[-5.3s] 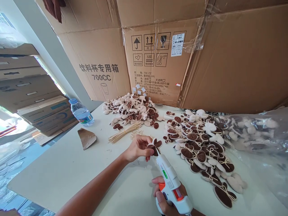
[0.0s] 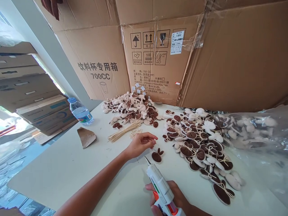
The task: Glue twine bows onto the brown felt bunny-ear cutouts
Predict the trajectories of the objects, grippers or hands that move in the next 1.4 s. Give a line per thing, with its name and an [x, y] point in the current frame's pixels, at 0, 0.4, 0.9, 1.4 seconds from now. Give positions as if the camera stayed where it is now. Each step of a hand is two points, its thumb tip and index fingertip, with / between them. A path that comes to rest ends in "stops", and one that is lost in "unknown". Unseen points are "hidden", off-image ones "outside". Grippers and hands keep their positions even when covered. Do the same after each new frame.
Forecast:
right hand: [151, 213]/[148, 198] [151, 212]/[146, 193] [152, 210]/[145, 189] [152, 207]/[146, 188]

